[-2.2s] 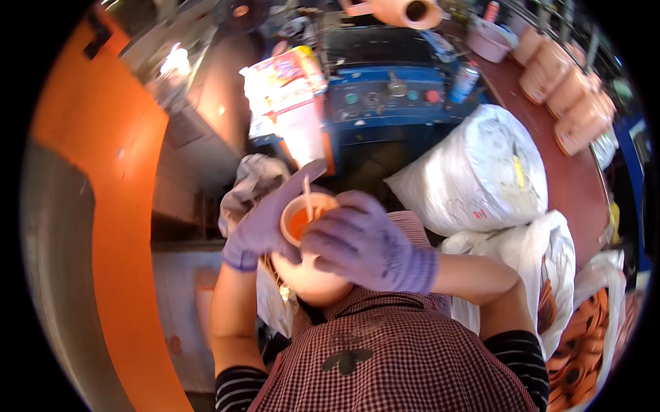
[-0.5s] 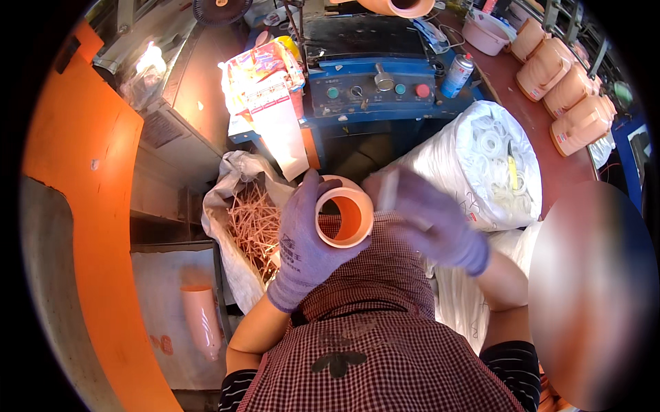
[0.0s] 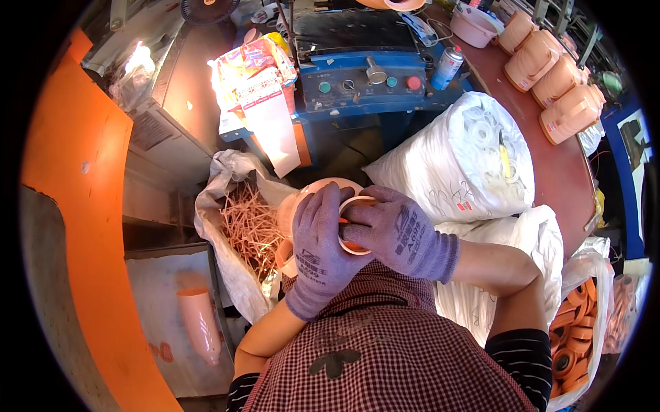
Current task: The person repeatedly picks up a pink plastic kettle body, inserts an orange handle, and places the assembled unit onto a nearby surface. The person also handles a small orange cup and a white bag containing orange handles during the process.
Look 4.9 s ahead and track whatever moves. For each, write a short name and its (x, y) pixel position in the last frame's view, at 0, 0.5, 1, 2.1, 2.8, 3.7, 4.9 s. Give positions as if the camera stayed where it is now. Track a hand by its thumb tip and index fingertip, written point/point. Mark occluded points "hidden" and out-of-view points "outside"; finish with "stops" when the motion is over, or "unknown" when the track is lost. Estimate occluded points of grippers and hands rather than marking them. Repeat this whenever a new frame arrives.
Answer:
pink plastic kettle body: (315, 218) (294, 207) (267, 201) outside outside outside outside
pink plastic kettle body: (392, 4) (392, 4) outside (449, 248) (466, 239) (424, 238) (316, 183)
left hand: (379, 234)/(348, 190) (303, 220)/(238, 168) (239, 232)/(154, 166) (380, 8)/outside (372, 5)/outside (400, 222)/(424, 143) (237, 225)/(248, 208)
right hand: (357, 242)/(344, 233) (364, 103)/(345, 71) (418, 45)/(396, 16) (450, 242)/(459, 190) (468, 231)/(480, 188) (574, 232)/(585, 224) (403, 283)/(390, 273)

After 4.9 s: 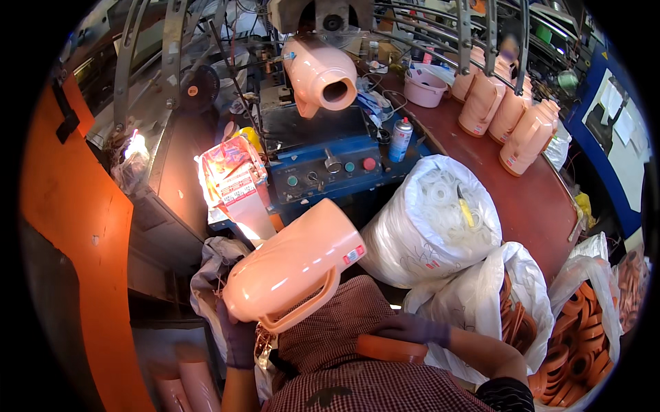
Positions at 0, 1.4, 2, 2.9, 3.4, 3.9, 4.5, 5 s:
pink plastic kettle body: (294, 266) (319, 274) (298, 278) (302, 296) (311, 305) (346, 318) (301, 307) (311, 321)
orange plastic base ring: (392, 349) (399, 231) (399, 281) (395, 321) hidden hidden hidden hidden
orange U-shaped handle: hidden hidden hidden (513, 287) (552, 203) (420, 259) (330, 172) (293, 220)
left hand: (229, 302)/(238, 288) (228, 296)/(233, 288) (203, 258)/(218, 242) (293, 286)/(264, 230) (299, 306)/(285, 252) (377, 330)/(373, 277) (294, 316)/(256, 262) (322, 336)/(290, 282)
right hand: (382, 342)/(370, 335) (409, 244)/(399, 236) (436, 242)/(431, 232) (534, 282)/(530, 284) (546, 271)/(545, 265) (363, 281)/(350, 273) (350, 241)/(344, 239) (325, 261)/(311, 249)

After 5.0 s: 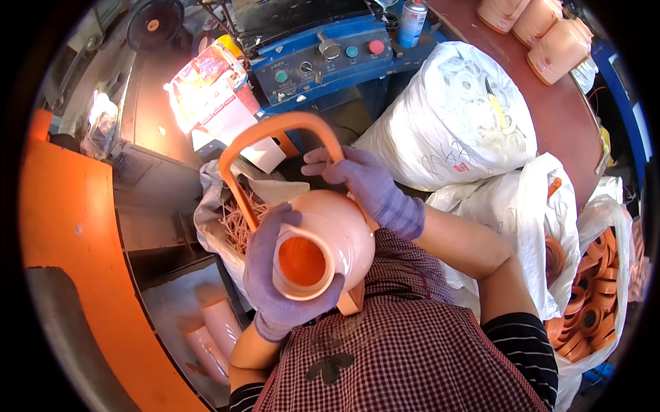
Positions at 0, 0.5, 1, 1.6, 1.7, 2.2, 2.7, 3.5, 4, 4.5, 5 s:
pink plastic kettle body: (322, 245) (367, 248) (333, 205) (569, 46) (547, 35) (530, 43) (536, 39) stops
pink plastic kettle body: (222, 325) (222, 325) (222, 325) (222, 325) (222, 325) (222, 325) (216, 325) (186, 302) (240, 250) (243, 243) (226, 269)
orange U-shaped handle: (280, 123) (332, 120) (244, 96) (535, 21) hidden hidden hidden hidden hidden hidden hidden
left hand: (333, 272)/(282, 209) (317, 207)/(334, 194) (217, 187)/(253, 168) (272, 185)/(272, 178) (247, 222)/(246, 218) (264, 333)/(258, 339) (247, 324)/(218, 326) (218, 316)/(194, 283) (290, 282)/(270, 251) (289, 296)/(277, 272) (236, 296)/(233, 287)
right hand: (328, 169)/(310, 156) (406, 164)/(378, 169) (400, 203)/(391, 189) (560, 86)/(564, 88) (554, 70)/(557, 74) (549, 58)/(549, 63) (571, 108)/(573, 102) (224, 108)/(217, 102) (223, 109)/(220, 102) stops

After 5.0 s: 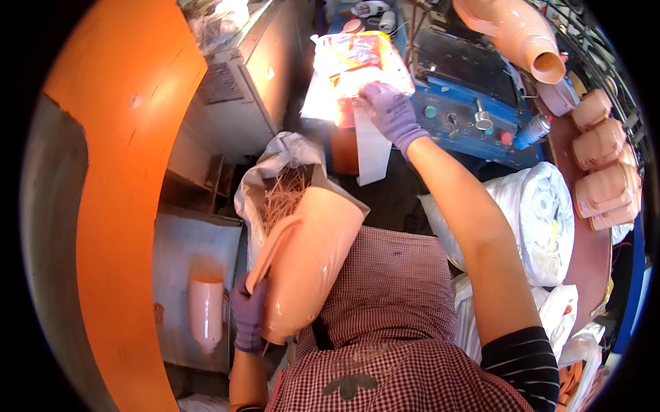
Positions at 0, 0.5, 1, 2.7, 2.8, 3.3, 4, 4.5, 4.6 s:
pink plastic kettle body: (307, 263) (263, 231) (242, 219) hidden (632, 295) (612, 297) (606, 308) stops
pink plastic kettle body: (207, 312) (207, 312) (207, 312) (207, 312) (207, 312) (207, 312) (207, 312) (187, 307) (183, 302)
small red and white sticker: hidden (390, 194) (415, 265) (603, 303) (604, 299) (600, 291) (537, 263) (473, 233) (473, 234)
left hand: (265, 281)/(263, 270) (227, 259)/(248, 247) (265, 232)/(280, 223) (571, 241)/(612, 234) (490, 219)/(518, 202) (290, 232)/(283, 220) (226, 308)/(223, 309) (225, 315)/(207, 310) (217, 313)/(194, 309)
right hand: (361, 101)/(365, 95) (401, 203)/(403, 198) (427, 260)/(425, 257) (599, 310)/(599, 302) (605, 305)/(604, 302) (596, 297)/(599, 294) (543, 262)/(541, 256) (486, 228)/(485, 229) (487, 229)/(486, 231)

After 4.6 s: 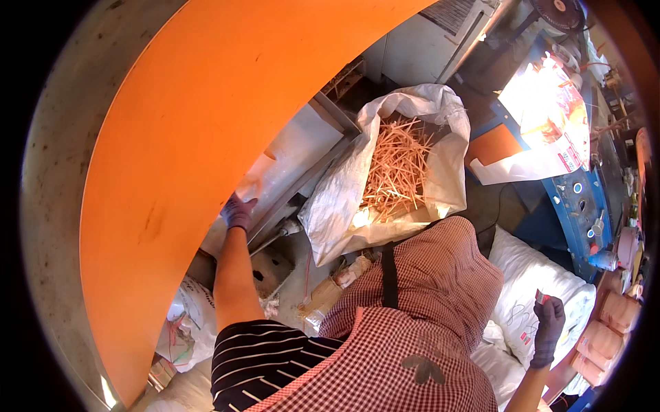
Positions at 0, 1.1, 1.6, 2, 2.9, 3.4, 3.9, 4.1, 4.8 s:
pink plastic kettle body: (251, 180) (501, 156) (517, 195) (537, 242) (532, 327) (548, 331) (553, 332) (526, 306) (520, 273)
small red and white sticker: (539, 297) (522, 336) (520, 333) (521, 333) (524, 305) (502, 278) (496, 278) (491, 283) hidden
thin pink plastic stick: hidden (375, 272) (370, 298) (376, 288) (394, 258) (394, 261) (395, 261) (401, 243) (551, 155)
left hand: (254, 203)/(232, 185) (460, 146)/(469, 144) (467, 160)/(480, 161) (457, 172)/(470, 177) (461, 277)/(479, 257) (448, 281)/(467, 264) (448, 290)/(468, 274) (437, 292)/(461, 277) (544, 252)/(541, 137)
right hand: (551, 301)/(547, 301) (529, 340)/(528, 337) (528, 337)/(527, 333) (529, 336)/(527, 333) (530, 313)/(529, 307) (508, 284)/(505, 281) (499, 282)/(501, 282) (497, 289)/(497, 276) (508, 325)/(515, 310)

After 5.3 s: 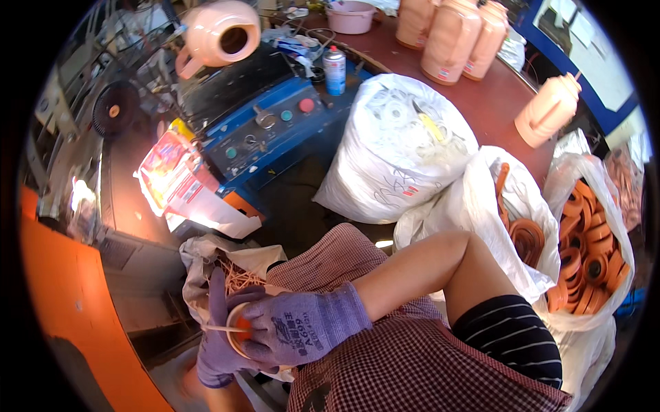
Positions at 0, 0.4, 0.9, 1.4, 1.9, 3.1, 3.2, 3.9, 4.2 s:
pink plastic kettle body: (220, 34) (220, 34) (220, 34) (220, 34) (220, 34) (246, 45) (284, 89) (384, 239) (393, 243)
pink plastic kettle body: (253, 328) (271, 324) (170, 319) (256, 268) (257, 277) (212, 283) (175, 275) (224, 30) (216, 29)
translucent white gasket ring: hidden hidden (393, 139) (275, 244) (290, 264) hidden hidden hidden hidden
thin pink plastic stick: (224, 329) (254, 343) hidden hidden hidden hidden hidden hidden hidden
left hand: (282, 371)/(218, 270) (274, 349)/(232, 291) (155, 340)/(105, 351) (293, 274)/(225, 253) (321, 272)/(254, 243) (209, 307)/(140, 281) (178, 314)/(99, 293) (266, 58)/(241, 35) (238, 58)/(240, 31)
right hand: (262, 349)/(245, 339) (298, 357)/(275, 359) (386, 137)/(393, 139) (309, 256)/(282, 244) (305, 278)/(291, 277) (305, 137)/(268, 115) (361, 179)/(318, 150) (383, 197)/(376, 183) (384, 209)/(379, 188)

